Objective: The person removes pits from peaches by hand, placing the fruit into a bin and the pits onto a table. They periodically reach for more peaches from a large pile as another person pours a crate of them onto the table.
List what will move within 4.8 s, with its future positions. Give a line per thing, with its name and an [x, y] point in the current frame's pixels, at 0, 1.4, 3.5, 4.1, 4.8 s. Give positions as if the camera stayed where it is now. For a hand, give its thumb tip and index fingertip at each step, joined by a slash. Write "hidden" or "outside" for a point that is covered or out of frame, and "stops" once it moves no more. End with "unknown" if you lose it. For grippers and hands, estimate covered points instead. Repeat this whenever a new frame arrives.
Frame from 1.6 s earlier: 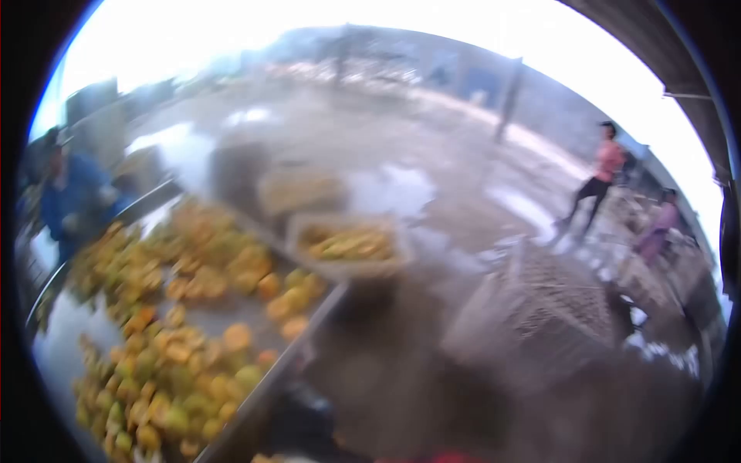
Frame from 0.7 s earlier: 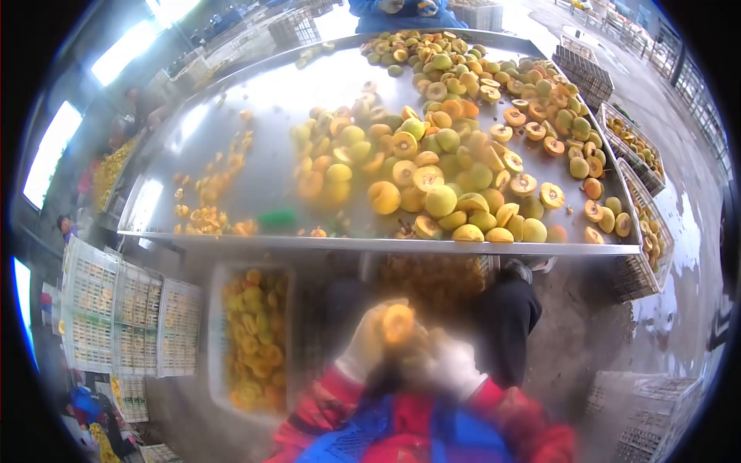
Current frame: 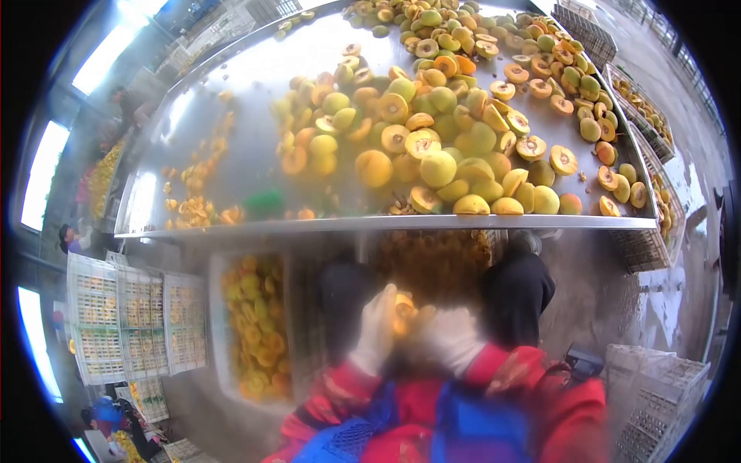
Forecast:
yellow peach half: [402, 314] [401, 309] [429, 306] [436, 301] [371, 294]
left hand: [388, 289]/[407, 297] [382, 285]/[402, 289] [428, 289]/[435, 292] [426, 276]/[437, 279] [347, 277]/[370, 266]
right hand: [428, 329]/[431, 327] [418, 328]/[426, 327] [427, 342]/[422, 342] [431, 337]/[428, 333] [460, 299]/[458, 298]

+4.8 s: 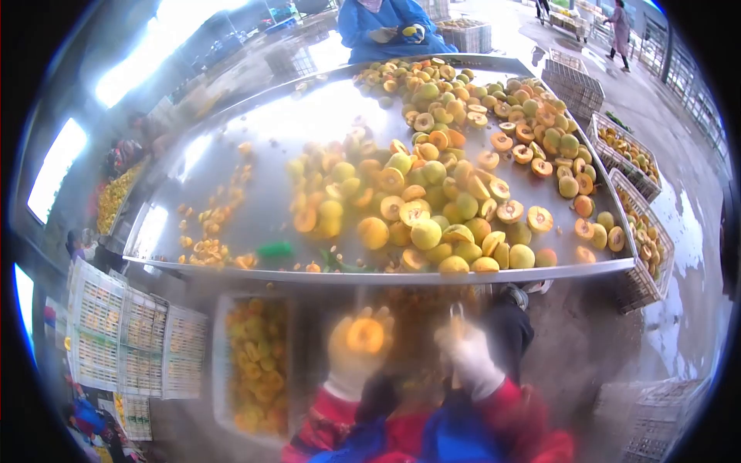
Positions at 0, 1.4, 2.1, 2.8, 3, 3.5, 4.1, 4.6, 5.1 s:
yellow peach half: [366, 336] [377, 342] [392, 355] [403, 362] [403, 363] [407, 355] [408, 354] [399, 373] [403, 393]
left hand: [347, 321]/[366, 312] [367, 336]/[381, 323] [386, 338]/[395, 342] [401, 348]/[409, 353] [402, 346]/[410, 350] [406, 340]/[413, 346] [404, 343]/[413, 344] [403, 357]/[413, 357] [413, 384]/[421, 384]
right hand: [439, 339]/[437, 339] [399, 360]/[409, 353] [402, 382]/[407, 376] [398, 393]/[396, 395] [398, 389]/[396, 392] [417, 383]/[419, 372] [396, 384]/[394, 385] [400, 395]/[401, 396] [407, 415]/[411, 415]

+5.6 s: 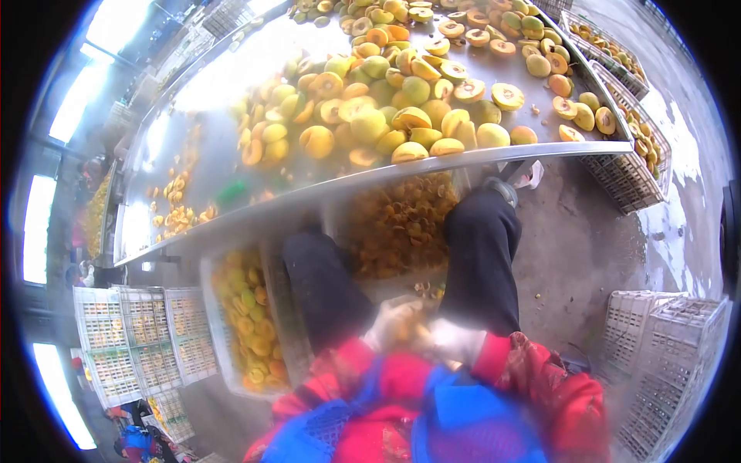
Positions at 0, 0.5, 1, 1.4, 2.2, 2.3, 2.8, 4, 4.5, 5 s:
yellow peach half: [410, 328] [415, 319] [405, 295] [404, 304] [397, 300] [393, 299] [365, 274] [378, 280] [377, 293] [383, 270]
left hand: [419, 305]/[429, 304] [418, 309]/[425, 303] [409, 289]/[414, 275] [404, 285]/[416, 281] [395, 285]/[403, 286] [388, 283]/[396, 285] [337, 257]/[365, 250] [375, 268]/[382, 279] [381, 273]/[390, 272] [386, 256]/[392, 249]
right hand: [411, 341]/[415, 343] [416, 347]/[416, 351] [412, 324]/[417, 331] [405, 327]/[406, 333] [406, 324]/[413, 323] [402, 329]/[410, 326] [405, 293]/[410, 287] [389, 313]/[398, 305] [387, 313]/[395, 307] [389, 294]/[390, 294]

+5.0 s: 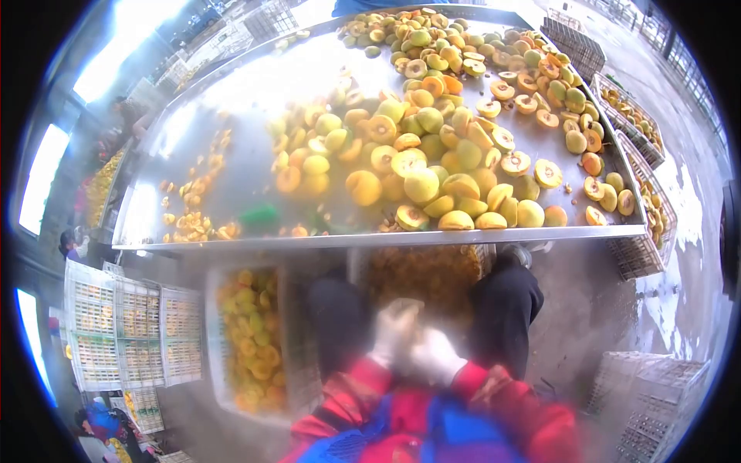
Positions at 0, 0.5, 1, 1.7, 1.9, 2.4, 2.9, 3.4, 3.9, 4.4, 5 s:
yellow peach half: [409, 324] [393, 314] [388, 325] [396, 331] [370, 306] [222, 226] stops
metal pitting tool: hidden [426, 323] [423, 330] [416, 344] [413, 349] [415, 332] [416, 318] [417, 305] [424, 300] [414, 331] [410, 331]
yellow peach half: [288, 178] [288, 178] [288, 178] [288, 178] [288, 178] [288, 178] [293, 178] [376, 297] [384, 332] [393, 336] [394, 338]
left hand: [414, 311]/[421, 305] [384, 295]/[399, 293] [369, 297]/[394, 304] [391, 301]/[409, 310] [360, 283]/[370, 285] [213, 212]/[212, 205] [299, 175]/[278, 177] [374, 298]/[370, 273] [383, 327]/[394, 321] [376, 316]/[393, 318] [371, 313]/[398, 321]
right hand: [409, 345]/[409, 344] [424, 340]/[432, 334] [406, 339]/[411, 330] [398, 352]/[407, 353] [399, 367]/[407, 377] [441, 340]/[444, 344] [427, 335]/[430, 340] [400, 316]/[403, 316] [412, 314]/[418, 315] [402, 353]/[414, 346] [416, 351]/[421, 348]

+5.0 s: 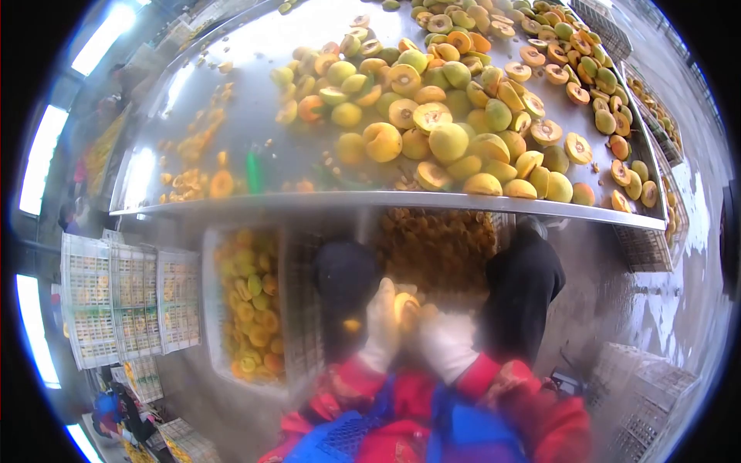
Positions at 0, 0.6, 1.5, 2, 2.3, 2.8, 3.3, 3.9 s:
metal pitting tool: [421, 302] [412, 325] [410, 336] [449, 288] [440, 302] [450, 308] [474, 301] [510, 233]
yellow peach half: [405, 310] [408, 310] [407, 317] [379, 292] [360, 313] [255, 330] hidden hidden
yellow-green peach half: [351, 148] [351, 148] [351, 148] [351, 148] [351, 148] [351, 148] [351, 148] [336, 136]
left hand: [382, 282]/[411, 291] [391, 281]/[411, 292] [406, 305]/[424, 296] [349, 276]/[377, 264] [341, 298]/[364, 283] [241, 322]/[237, 313] [323, 188]/[316, 157] [350, 134]/[335, 119]
right hand: [427, 325]/[432, 322] [414, 345]/[417, 345] [403, 356]/[408, 364] [449, 310]/[440, 317] [426, 327]/[427, 325] [439, 316]/[438, 314] [458, 308]/[461, 308] [496, 226]/[496, 237]

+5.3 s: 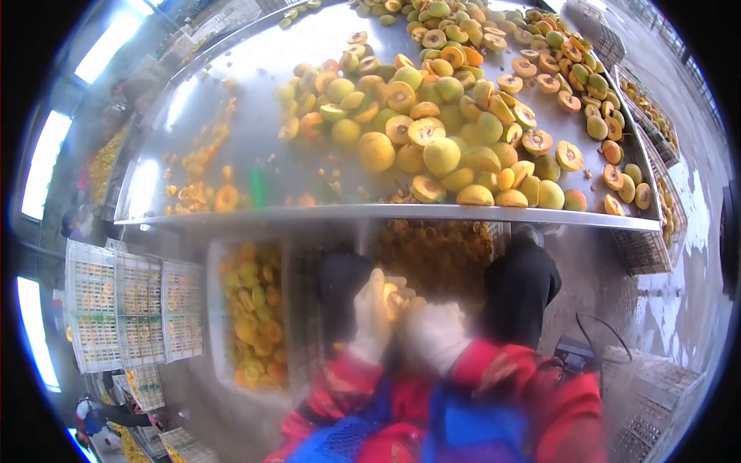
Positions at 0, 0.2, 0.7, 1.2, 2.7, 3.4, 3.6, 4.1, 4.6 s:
metal pitting tool: hidden hidden hidden [406, 320] [411, 329] [425, 304] [439, 307] [429, 284] [413, 249]
whole yellow peach: [375, 152] [375, 152] [375, 152] [375, 152] [375, 152] [375, 152] [376, 142] [377, 208] [378, 241]
left hand: [374, 272]/[403, 283] [376, 269]/[402, 281] [397, 283]/[410, 288] [403, 285]/[414, 290] [372, 278]/[392, 274] [379, 177]/[359, 149] [394, 154]/[364, 126] [360, 199]/[369, 184] [376, 252]/[368, 220]
right hand: [417, 324]/[420, 321] [413, 328]/[417, 321] [408, 340]/[411, 339] [406, 342]/[405, 344] [399, 350]/[401, 357] [411, 318]/[415, 319] [421, 319]/[425, 324] [380, 235]/[406, 226] [392, 248]/[394, 263]

